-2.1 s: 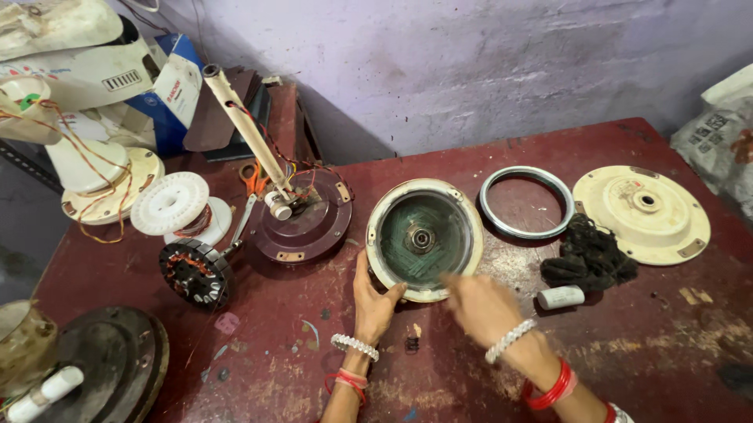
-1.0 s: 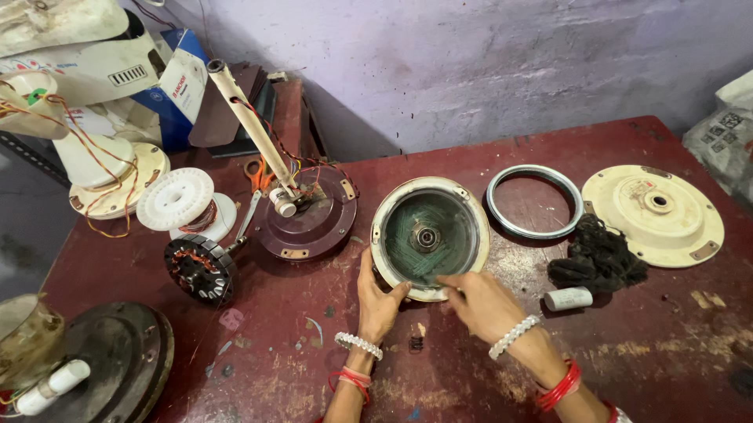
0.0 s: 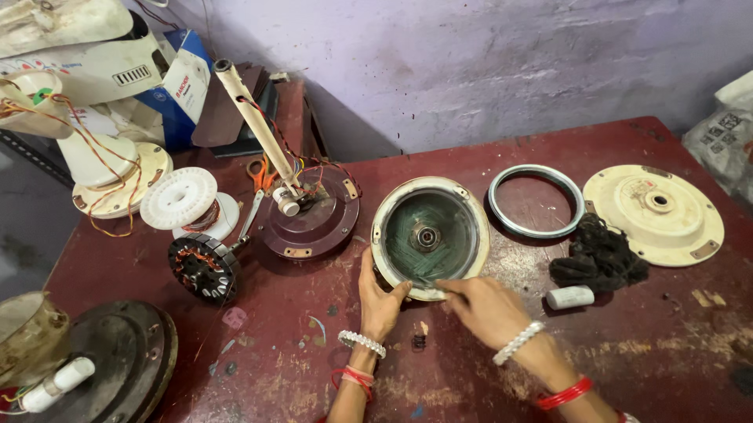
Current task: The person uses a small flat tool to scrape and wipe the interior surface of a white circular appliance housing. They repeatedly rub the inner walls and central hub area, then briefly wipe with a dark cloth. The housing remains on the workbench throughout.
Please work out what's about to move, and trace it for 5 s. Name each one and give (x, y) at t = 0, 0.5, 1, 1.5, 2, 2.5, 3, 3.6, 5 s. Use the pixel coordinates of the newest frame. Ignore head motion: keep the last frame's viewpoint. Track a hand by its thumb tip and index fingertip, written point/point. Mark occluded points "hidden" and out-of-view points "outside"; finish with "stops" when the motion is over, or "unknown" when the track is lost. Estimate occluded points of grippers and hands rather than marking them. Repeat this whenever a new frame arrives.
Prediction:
small flat metal scraper tool: (437, 287) (427, 277) (442, 283) (448, 281) (438, 282) (425, 277) (421, 270) (416, 269) (424, 279)
right hand: (453, 305)/(442, 291) (444, 288)/(429, 273) (452, 292)/(433, 277) (460, 293)/(443, 280) (445, 288)/(428, 274) (443, 288)/(428, 272) (432, 283)/(418, 264) (432, 282)/(417, 266) (438, 287)/(423, 273)

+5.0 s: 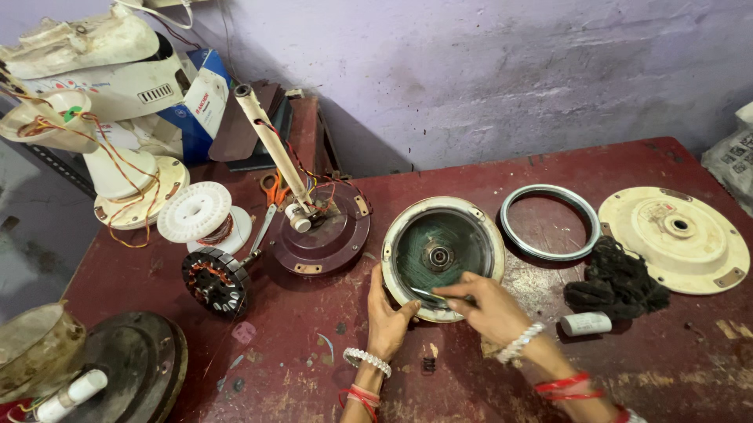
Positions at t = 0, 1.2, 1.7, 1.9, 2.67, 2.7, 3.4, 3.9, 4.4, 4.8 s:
small flat metal scraper tool: (434, 297) (422, 275) (421, 276) (426, 289) (440, 300) (446, 302) (423, 284) (431, 294) (445, 300) (427, 295)
right hand: (448, 306)/(433, 290) (436, 289)/(425, 272) (434, 289)/(423, 271) (439, 299)/(425, 282) (453, 308)/(440, 294) (458, 311)/(444, 297) (441, 296)/(426, 280) (446, 303)/(432, 289) (461, 308)/(445, 299) (443, 302)/(427, 288)

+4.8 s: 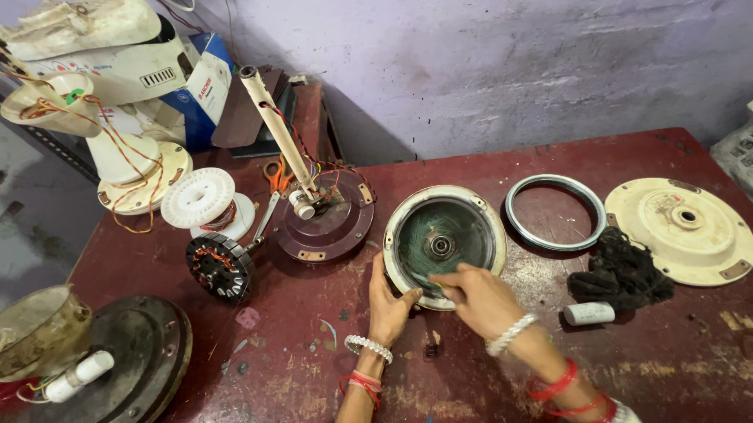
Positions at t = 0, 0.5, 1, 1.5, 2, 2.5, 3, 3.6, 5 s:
small flat metal scraper tool: (432, 282) (431, 281) (433, 282) (429, 266) (483, 278) (474, 280) (462, 293) (463, 290) (460, 275)
right hand: (448, 289)/(432, 275) (446, 289)/(431, 274) (445, 290)/(430, 274) (446, 281)/(432, 259) (506, 288)/(492, 275) (497, 292)/(482, 273) (481, 302)/(464, 287) (479, 300)/(465, 286) (475, 282)/(463, 262)

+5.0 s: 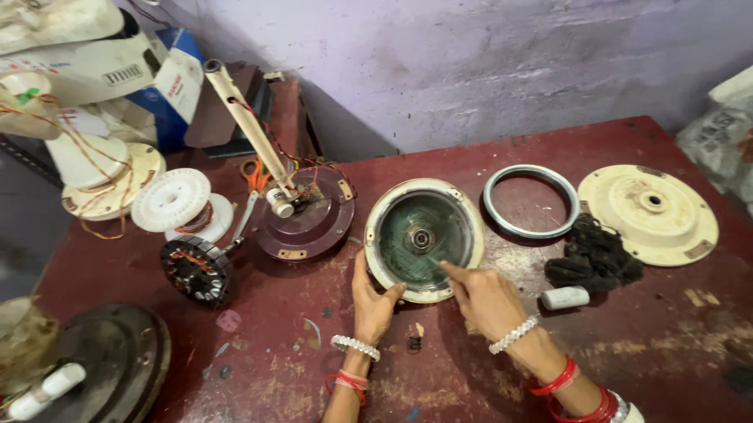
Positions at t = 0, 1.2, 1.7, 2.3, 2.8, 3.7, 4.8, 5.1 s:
small flat metal scraper tool: (442, 269) (468, 258) (444, 281) (457, 260) (440, 279) (437, 281) (456, 262) (457, 265)
left hand: (405, 285)/(377, 243) (398, 269)/(363, 244) (394, 278)/(384, 248) stops
right hand: (457, 276)/(446, 257) (483, 271)/(473, 255) (460, 295)/(448, 274) (466, 278)/(458, 263) (460, 288)/(444, 269) (458, 284)/(443, 266) (465, 276)/(459, 261) (466, 283)/(458, 267)

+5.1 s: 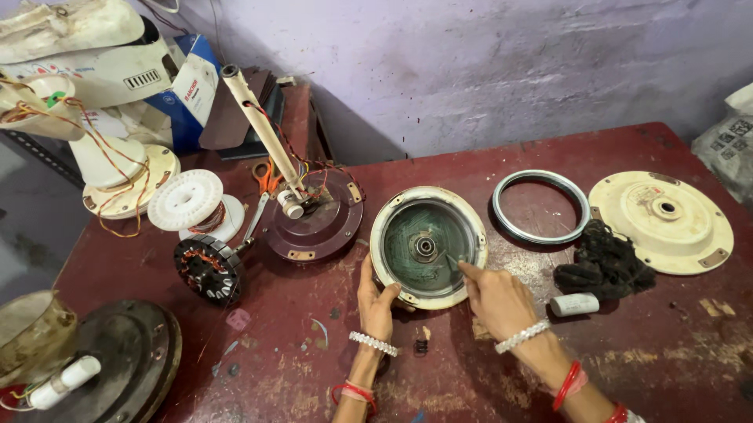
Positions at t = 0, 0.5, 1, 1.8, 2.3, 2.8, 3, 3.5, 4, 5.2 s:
small flat metal scraper tool: (460, 267) (451, 276) (453, 278) (466, 261) (434, 288) (459, 259) (451, 269) (446, 270) (454, 266) (464, 274)
right hand: (469, 285)/(461, 269) (462, 284)/(452, 265) (469, 285)/(455, 264) (473, 277)/(465, 264) (444, 290)/(431, 269) (470, 268)/(455, 252) (462, 279)/(446, 265) (471, 282)/(450, 264) (456, 275)/(446, 261) (478, 276)/(460, 268)

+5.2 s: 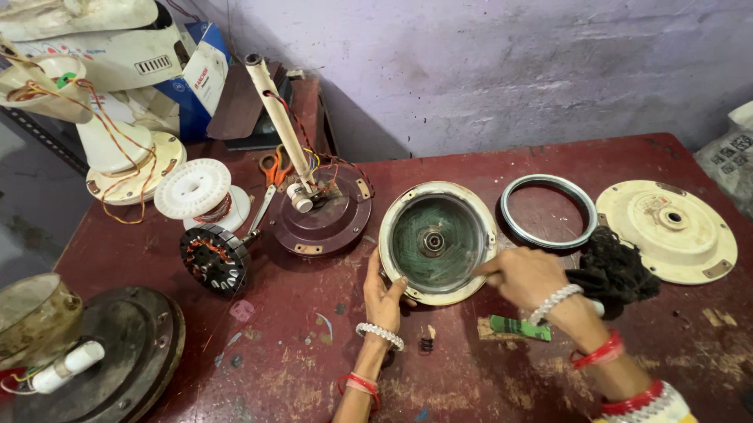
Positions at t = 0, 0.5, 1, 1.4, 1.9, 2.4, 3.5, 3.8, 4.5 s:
small flat metal scraper tool: (476, 275) (449, 280) (428, 273) (425, 272) (422, 271) (425, 274) (439, 279) (445, 278) (468, 267)
right hand: (491, 277)/(472, 269) (466, 285)/(448, 277) (443, 283)/(426, 270) (439, 281)/(423, 266) (436, 280)/(421, 266) (442, 283)/(428, 272) (444, 288)/(432, 273) (455, 292)/(444, 276) (477, 284)/(472, 261)

